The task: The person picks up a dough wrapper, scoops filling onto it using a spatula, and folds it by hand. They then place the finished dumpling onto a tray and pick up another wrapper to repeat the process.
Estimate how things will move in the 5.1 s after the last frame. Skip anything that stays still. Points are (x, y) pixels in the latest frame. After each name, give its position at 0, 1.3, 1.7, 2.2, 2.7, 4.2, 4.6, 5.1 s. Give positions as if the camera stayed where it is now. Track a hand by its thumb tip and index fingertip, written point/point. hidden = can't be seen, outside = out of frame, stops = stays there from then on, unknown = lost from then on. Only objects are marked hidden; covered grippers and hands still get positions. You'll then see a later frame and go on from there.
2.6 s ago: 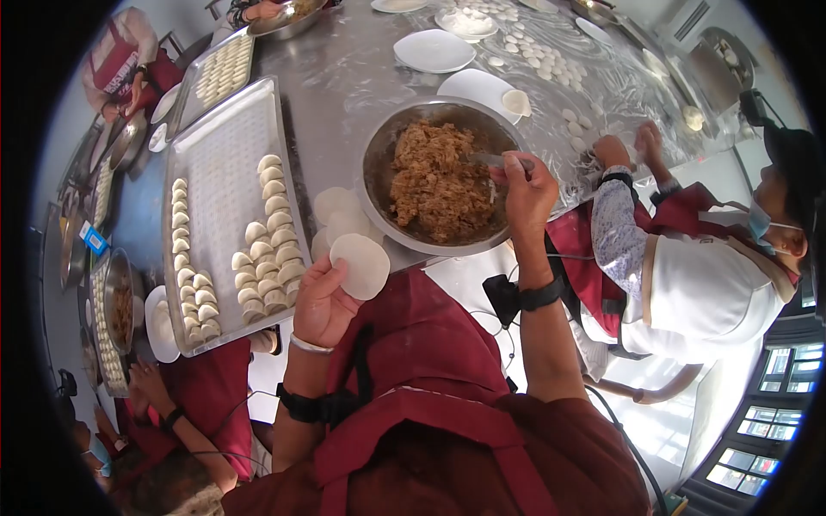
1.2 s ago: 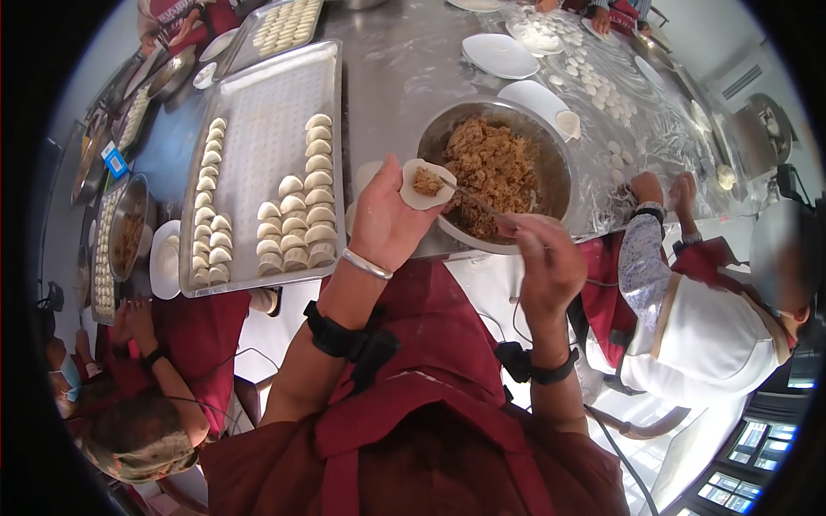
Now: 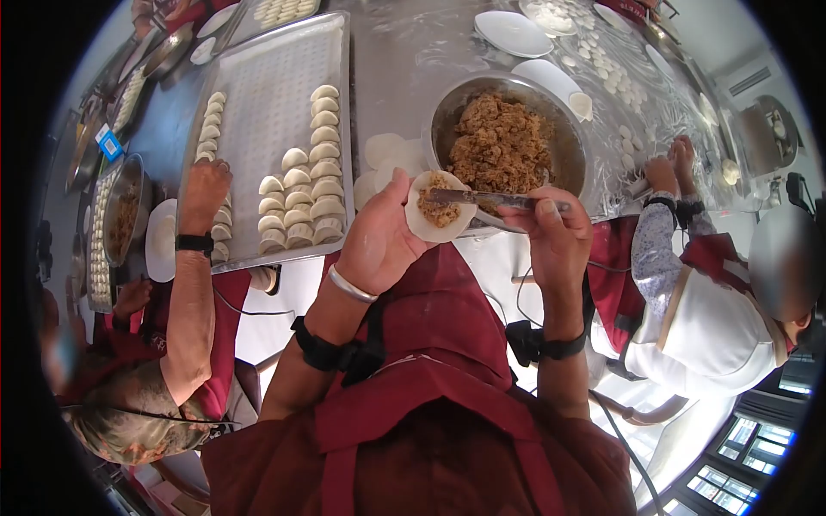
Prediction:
round dough wrapper (dumpling): (440, 206) (469, 184) (470, 194) (447, 202) (464, 213) (437, 209) (440, 218) (432, 227)
metal filling spatula: (493, 199) (561, 190) (537, 214) (554, 210) hidden hidden hidden hidden
left hand: (394, 169)/(443, 170) (437, 150)/(470, 155) (440, 157)/(477, 163) (412, 171)/(446, 170) (426, 179)/(470, 183) (432, 222)/(435, 186) (426, 226)/(432, 189) (433, 237)/(436, 202)
right hand: (545, 200)/(532, 193) (568, 207)/(571, 197) (582, 214)/(568, 206) (571, 217)/(569, 211) (485, 247)/(508, 195) (459, 215)/(462, 197) (450, 226)/(453, 197) (443, 231)/(449, 211)

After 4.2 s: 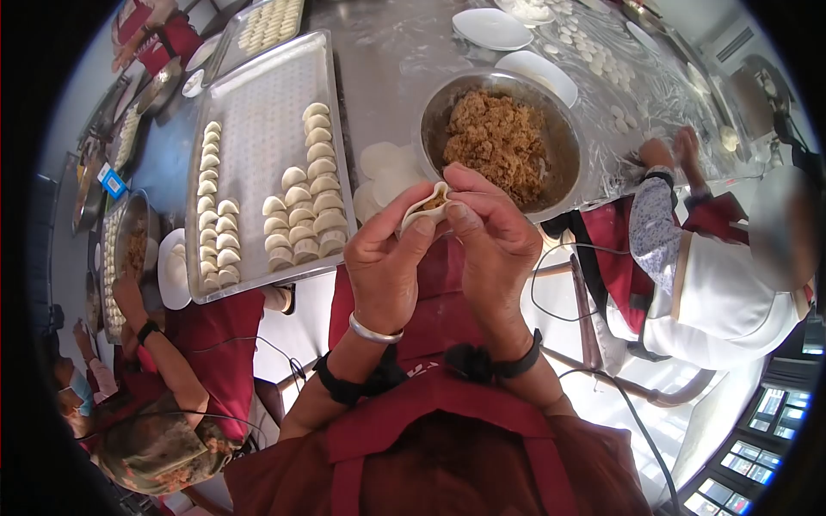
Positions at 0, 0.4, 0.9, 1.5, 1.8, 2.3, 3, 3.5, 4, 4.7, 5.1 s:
round dough wrapper (dumpling): (427, 206) (431, 214) (425, 224) (419, 234) (414, 234) (403, 219) (408, 239) (402, 246) (402, 254) (408, 268) (392, 262)
left hand: (423, 219)/(424, 185) (419, 224)/(422, 188) (427, 234)/(427, 200) (418, 244)/(427, 208) (411, 244)/(420, 201) (404, 237)/(413, 200) (409, 249)/(413, 205) (416, 261)/(413, 210) (416, 266)/(407, 204) (413, 279)/(405, 219) (402, 276)/(401, 233)
right hand: (450, 209)/(451, 192) (441, 221)/(441, 192) (436, 227)/(439, 207) (430, 239)/(430, 220) (423, 242)/(421, 221) (419, 229)/(421, 213) (413, 251)/(410, 221) (410, 254)/(407, 237) (401, 261)/(400, 251) (394, 282)/(385, 260) (381, 278)/(382, 264)

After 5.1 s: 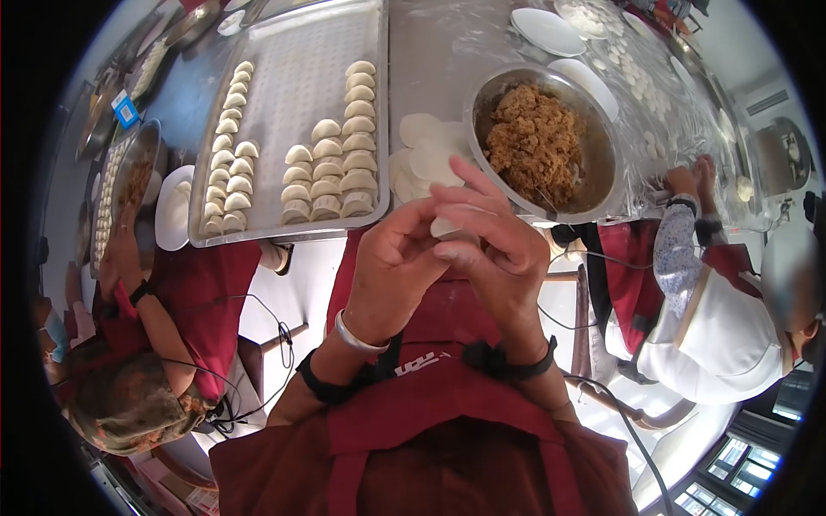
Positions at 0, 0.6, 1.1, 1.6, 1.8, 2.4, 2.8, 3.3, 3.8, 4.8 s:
round dough wrapper (dumpling): (448, 230) (446, 225) (449, 226) (451, 222) (451, 220) (459, 234) (458, 247) (460, 224) (457, 233) (451, 248)
left hand: (453, 248)/(458, 202) (448, 233)/(455, 189) (427, 217)/(457, 183) (428, 213)/(458, 175) (428, 209)/(461, 175) (419, 201)/(478, 195) (429, 205)/(481, 210) (461, 243)/(470, 193) (455, 241)/(467, 200) (449, 253)/(468, 240)
right hand: (435, 245)/(441, 229) (444, 234)/(446, 193) (438, 222)/(445, 176) (462, 215)/(465, 200) (463, 217)/(465, 202) (462, 232)/(464, 212) (457, 252)/(461, 235) (467, 229)/(471, 215) (463, 232)/(464, 220) (449, 244)/(448, 232)

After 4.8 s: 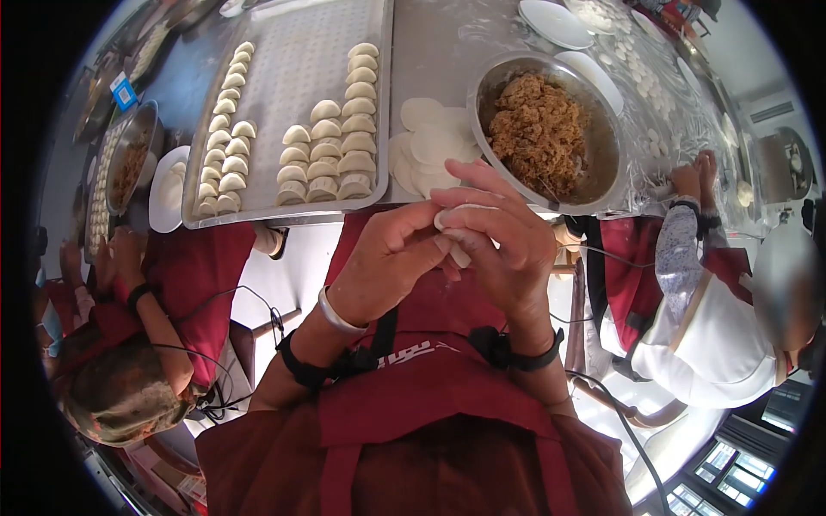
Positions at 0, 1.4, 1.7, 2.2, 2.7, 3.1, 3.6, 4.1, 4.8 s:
round dough wrapper (dumpling): (452, 232) (439, 263) (423, 226) (309, 84) (331, 92) stops
left hand: (450, 238)/(469, 225) (398, 228)/(455, 212) (391, 202)/(433, 182) (309, 90)/(321, 73) (329, 91)/(336, 83) (331, 95)/(340, 86) (324, 98)/(341, 88) (441, 139)/(460, 129) (446, 127)/(446, 125)
right hand: (450, 228)/(450, 215) (435, 253)/(447, 200) (426, 235)/(441, 179) (476, 242)/(473, 219) (483, 228)/(481, 205) unknown

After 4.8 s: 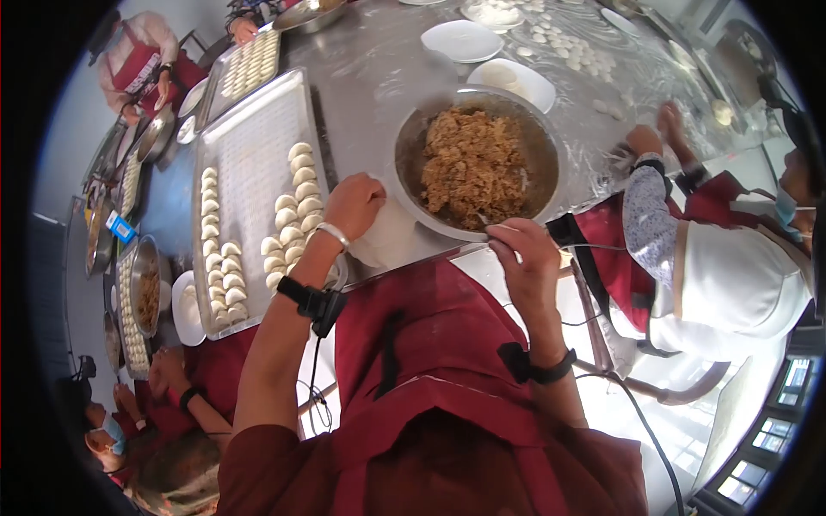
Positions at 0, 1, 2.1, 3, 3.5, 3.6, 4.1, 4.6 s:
round dough wrapper (dumpling): (385, 219) (402, 252) (398, 252) (398, 236) (415, 179) (409, 181) (399, 208) (402, 244)
metal filling spatula: (492, 227) (531, 189) (551, 176) (524, 157) (463, 183) (447, 203) (452, 215) (462, 223)
left hand: (379, 200)/(379, 197) (380, 244)/(397, 226) (378, 247)/(396, 226) (372, 229)/(393, 207) (370, 166)/(408, 152) (365, 166)/(404, 154) (353, 191)/(393, 181) (356, 221)/(400, 213)
right hand: (495, 243)/(494, 227) (559, 186)/(550, 183) (574, 175)/(567, 172) (547, 155)/(540, 152) (488, 205)/(483, 192) (462, 226)/(453, 215) (492, 205)/(481, 201) (493, 203)/(481, 206)

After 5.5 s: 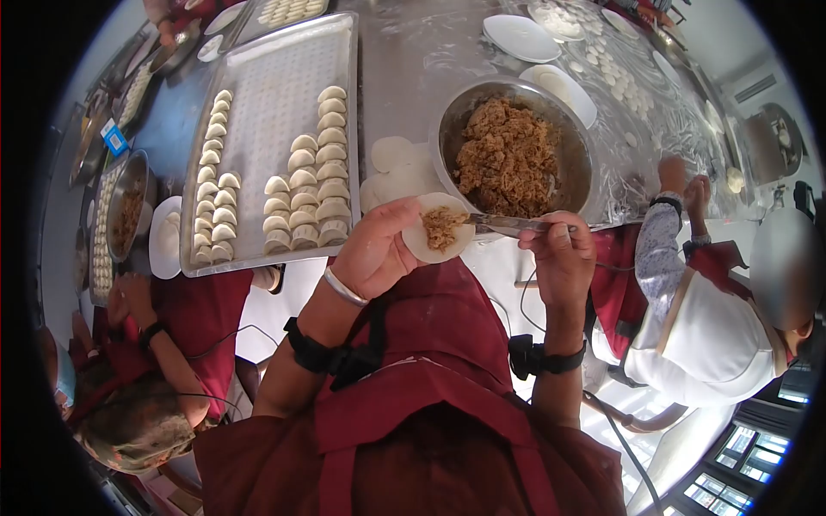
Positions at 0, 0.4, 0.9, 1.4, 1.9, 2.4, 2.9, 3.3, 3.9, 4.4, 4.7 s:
round dough wrapper (dumpling): (438, 227) (440, 226) (443, 229) (451, 221) (456, 222) (449, 218) (458, 207) (452, 207) (454, 218) (448, 228) (448, 231)
metal filling spatula: (514, 224) (503, 229) (553, 204) (525, 215) hidden hidden hidden (535, 221) stops
left hand: (411, 201)/(445, 199) (414, 197)/(448, 197) (409, 195)/(449, 200) (411, 189)/(453, 193) (456, 240)/(468, 200) (452, 232)/(455, 198) (455, 221)/(457, 186) (450, 222)/(445, 185) (449, 231)/(455, 200) (446, 239)/(454, 209) (442, 243)/(446, 205)
right hand: (560, 223)/(548, 215) (547, 220)/(534, 215) (594, 223)/(588, 213) (518, 245)/(526, 225) (471, 240)/(476, 230) (486, 231)/(497, 207) (489, 237)/(501, 208) (463, 223)/(475, 202) (463, 232)/(477, 199) (459, 237)/(465, 221) (450, 244)/(457, 217)

